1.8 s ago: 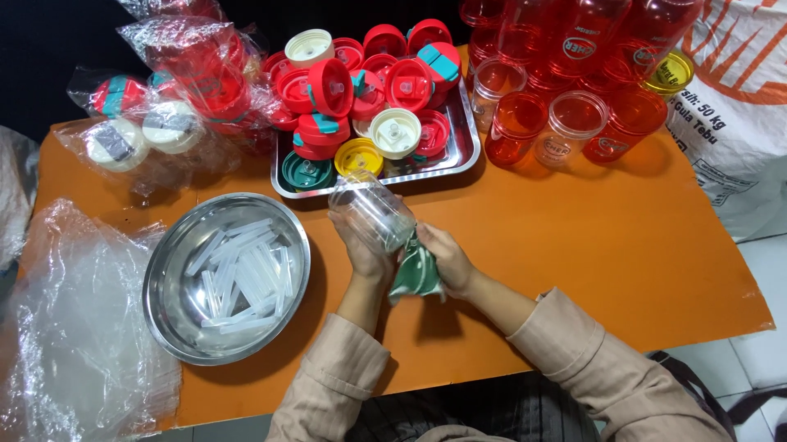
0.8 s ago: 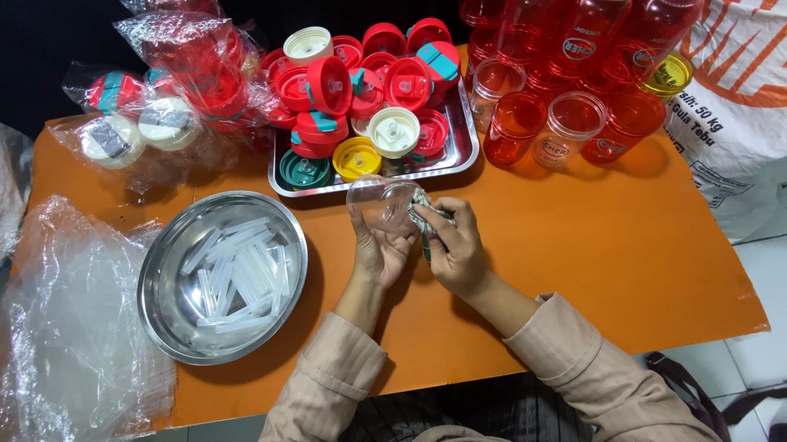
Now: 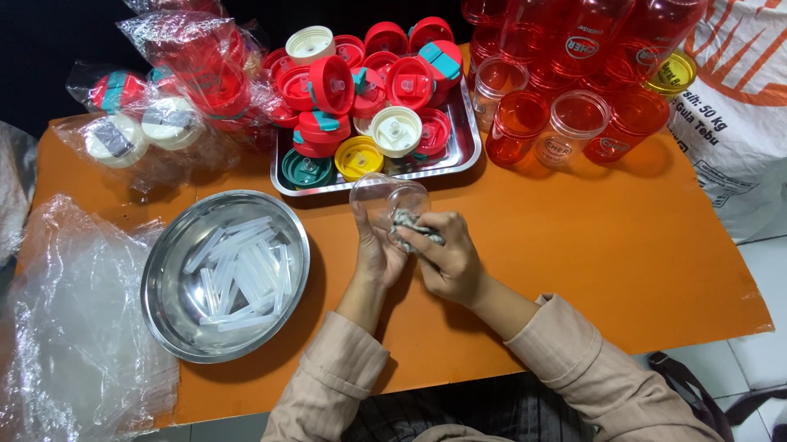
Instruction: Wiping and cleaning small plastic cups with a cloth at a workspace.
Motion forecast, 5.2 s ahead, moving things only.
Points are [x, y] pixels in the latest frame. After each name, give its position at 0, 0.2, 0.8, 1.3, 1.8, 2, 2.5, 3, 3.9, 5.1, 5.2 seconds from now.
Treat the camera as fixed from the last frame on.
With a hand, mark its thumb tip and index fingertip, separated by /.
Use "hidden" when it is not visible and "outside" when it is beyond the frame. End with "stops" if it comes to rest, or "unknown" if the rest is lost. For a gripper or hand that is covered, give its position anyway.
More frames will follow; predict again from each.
green and white patterned cloth: [413, 230] [418, 220] [424, 212] [407, 232] [452, 233] [449, 235] [437, 239] [440, 241] [440, 241] [444, 255] [444, 259]
left hand: [353, 197]/[403, 192] [365, 200]/[409, 198] [359, 194]/[407, 192] [350, 198]/[393, 192] [419, 218]/[359, 186] [430, 225]/[369, 190] [395, 223]/[355, 199] [277, 257]/[248, 243] [263, 282]/[247, 280] [383, 193]/[384, 192] [383, 199]/[387, 202]
right hand: [417, 244]/[399, 233] [425, 236]/[409, 219] [432, 228]/[417, 202] [406, 248]/[394, 224] [451, 215]/[438, 195] [438, 229]/[435, 201] [442, 212]/[435, 200] [290, 276]/[276, 269] [260, 272]/[246, 259] [433, 232]/[432, 209] [437, 226]/[434, 215]

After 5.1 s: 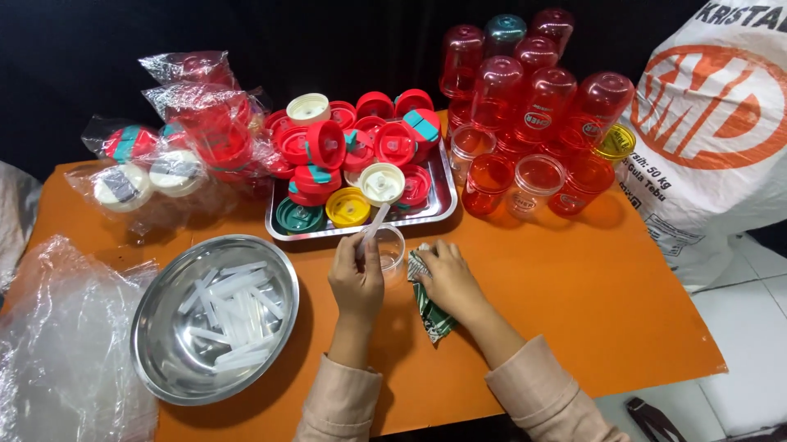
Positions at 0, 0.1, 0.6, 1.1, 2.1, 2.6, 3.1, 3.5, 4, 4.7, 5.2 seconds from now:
green and white patterned cloth: [429, 300] [429, 303] [407, 314] [427, 299] [417, 306] [421, 317] [423, 321] [449, 306] [485, 291] [422, 286] [432, 274]
short translucent straw: [373, 230] [372, 231] [413, 255] [401, 262] [377, 274] [408, 267] [437, 261] [439, 260] [429, 263] [416, 261] [407, 260]
left hand: [370, 240]/[371, 239] [371, 246]/[374, 248] [400, 274]/[398, 292] [416, 278]/[409, 299] [393, 270]/[391, 269] [408, 280]/[409, 302] [404, 276]/[402, 300] [421, 277]/[421, 301] [418, 276]/[418, 277] [423, 270]/[424, 258] [399, 267]/[400, 260]
right hand: [418, 277]/[417, 255] [422, 271]/[419, 260] [408, 278]/[405, 260] [433, 260]/[432, 255] [409, 275]/[408, 268] [411, 287]/[410, 269] [408, 284]/[408, 275] [434, 261]/[434, 251] [456, 273]/[459, 269] [426, 255]/[430, 253] [444, 247]/[440, 252]

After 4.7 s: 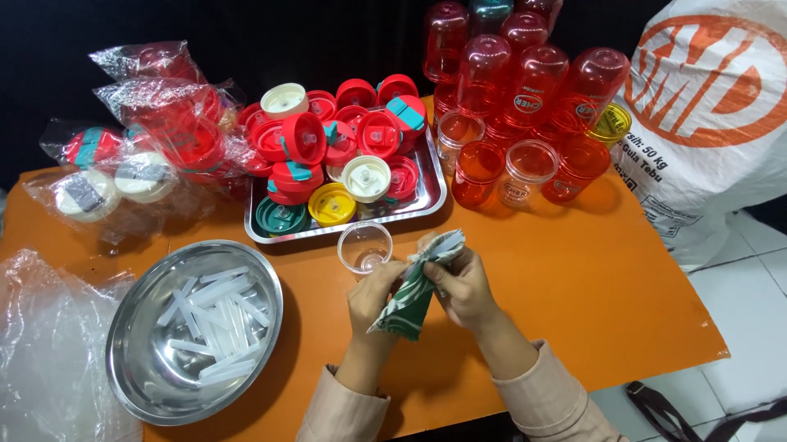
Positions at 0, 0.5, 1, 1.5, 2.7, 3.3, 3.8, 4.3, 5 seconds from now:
clear plastic cup: [366, 250] [366, 250] [366, 250] [366, 250] [366, 250] [343, 269] stops
green and white patterned cloth: [414, 289] [425, 276] [414, 276] [424, 271] [409, 292] [388, 314] [394, 305] [425, 312] [425, 312]
short translucent straw: [407, 265] [396, 265] [392, 268] [402, 261] [311, 233] [321, 276] [327, 309] stops
left hand: [414, 273]/[415, 261] [389, 271]/[389, 263] [390, 271]/[398, 266] [382, 279]/[370, 272] [306, 249]/[302, 234] [329, 290]/[321, 292] [379, 324]/[362, 355] [404, 223]/[386, 206] [402, 223]/[362, 202]
right hand: [417, 256]/[422, 254] [437, 247]/[433, 253] [409, 263]/[408, 256] [422, 261]/[420, 264] [409, 272]/[399, 232] [364, 295]/[367, 253] [381, 272]/[388, 244] [411, 221]/[401, 212] [379, 204]/[377, 192]

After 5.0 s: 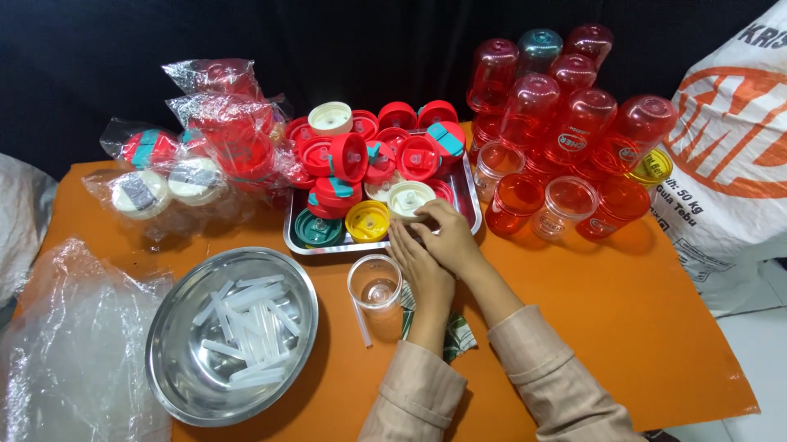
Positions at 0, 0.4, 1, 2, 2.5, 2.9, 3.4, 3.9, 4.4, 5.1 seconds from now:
green and white patterned cloth: [455, 334] [455, 334] [455, 334] [479, 279] [516, 270] [466, 299] [498, 278] [495, 275] [488, 266] [473, 293]
white lid with grey flip tab: [411, 200] [438, 250] [442, 265] [451, 265] [459, 267] [441, 266] [443, 274] [449, 277] stops
left hand: [436, 245]/[399, 222] [430, 267]/[413, 229] [407, 254]/[436, 247] [421, 269]/[444, 243] [447, 269]/[441, 236] [405, 247]/[438, 234] [411, 252]/[441, 249] [419, 253]/[447, 249] stops
right hand: [414, 224]/[414, 213] [454, 261]/[456, 263] [464, 260]/[450, 261] [483, 263]/[496, 263] [521, 262]/[532, 243] [442, 292]/[443, 272] [451, 275]/[442, 260] [453, 269]/[446, 255] [446, 278]/[439, 268] [458, 275]/[456, 274]

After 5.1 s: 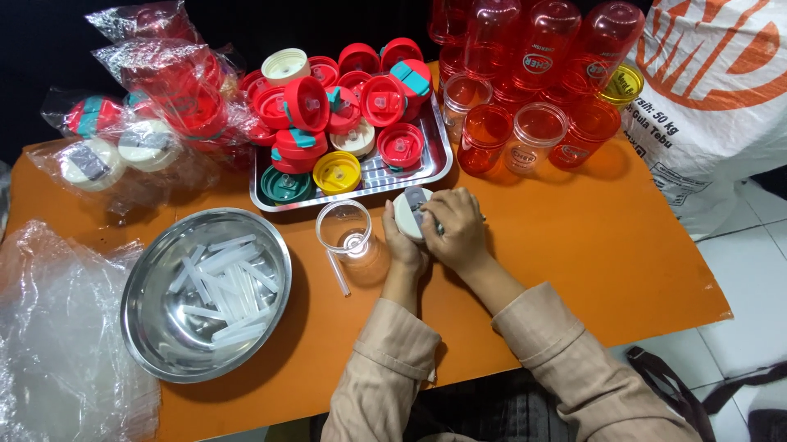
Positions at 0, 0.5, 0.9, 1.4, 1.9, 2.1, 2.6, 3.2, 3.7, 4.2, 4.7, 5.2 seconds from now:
green and white patterned cloth: [440, 226] [424, 248] [430, 248] [434, 245] [467, 216] [454, 229] [466, 231] [430, 226] [435, 234] [457, 231] [453, 235] [430, 248]
white lid with grey flip tab: [416, 214] [420, 212] [414, 211] [422, 210] [443, 228] [433, 229] [428, 225] [411, 211] [413, 219] [425, 222] [405, 216] [402, 222]
left hand: [385, 195]/[415, 192] [388, 197]/[415, 197] [387, 193]/[413, 189] [394, 202]/[437, 195] [421, 205]/[444, 202] [416, 203]/[438, 202] [407, 204]/[437, 200] [402, 193]/[428, 184] [404, 210]/[422, 201] [415, 211]/[440, 195] [375, 212]/[414, 191] [373, 216]/[410, 200]
right hand: [426, 211]/[424, 210] [403, 244]/[394, 237] [420, 243]/[414, 246] [409, 235]/[406, 229] [448, 200]/[443, 195] [419, 218]/[412, 211] [443, 207]/[432, 204] [411, 229]/[407, 195] [423, 229]/[417, 203] [454, 198]/[442, 183] [435, 222]/[441, 213] [414, 242]/[415, 231]

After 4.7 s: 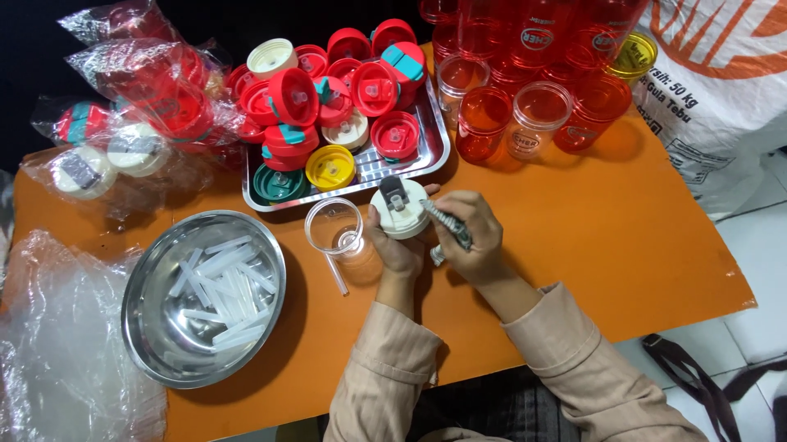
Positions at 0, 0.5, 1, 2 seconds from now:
green and white patterned cloth: [448, 227] [427, 240] [421, 238] [443, 220]
left hand: [369, 205]/[409, 181] [368, 209]/[406, 190] [390, 197]/[421, 194] [395, 202]/[412, 187]
right hand: [429, 214]/[434, 205] [410, 235]/[411, 223] [411, 223]/[405, 215] [432, 219]/[412, 214]

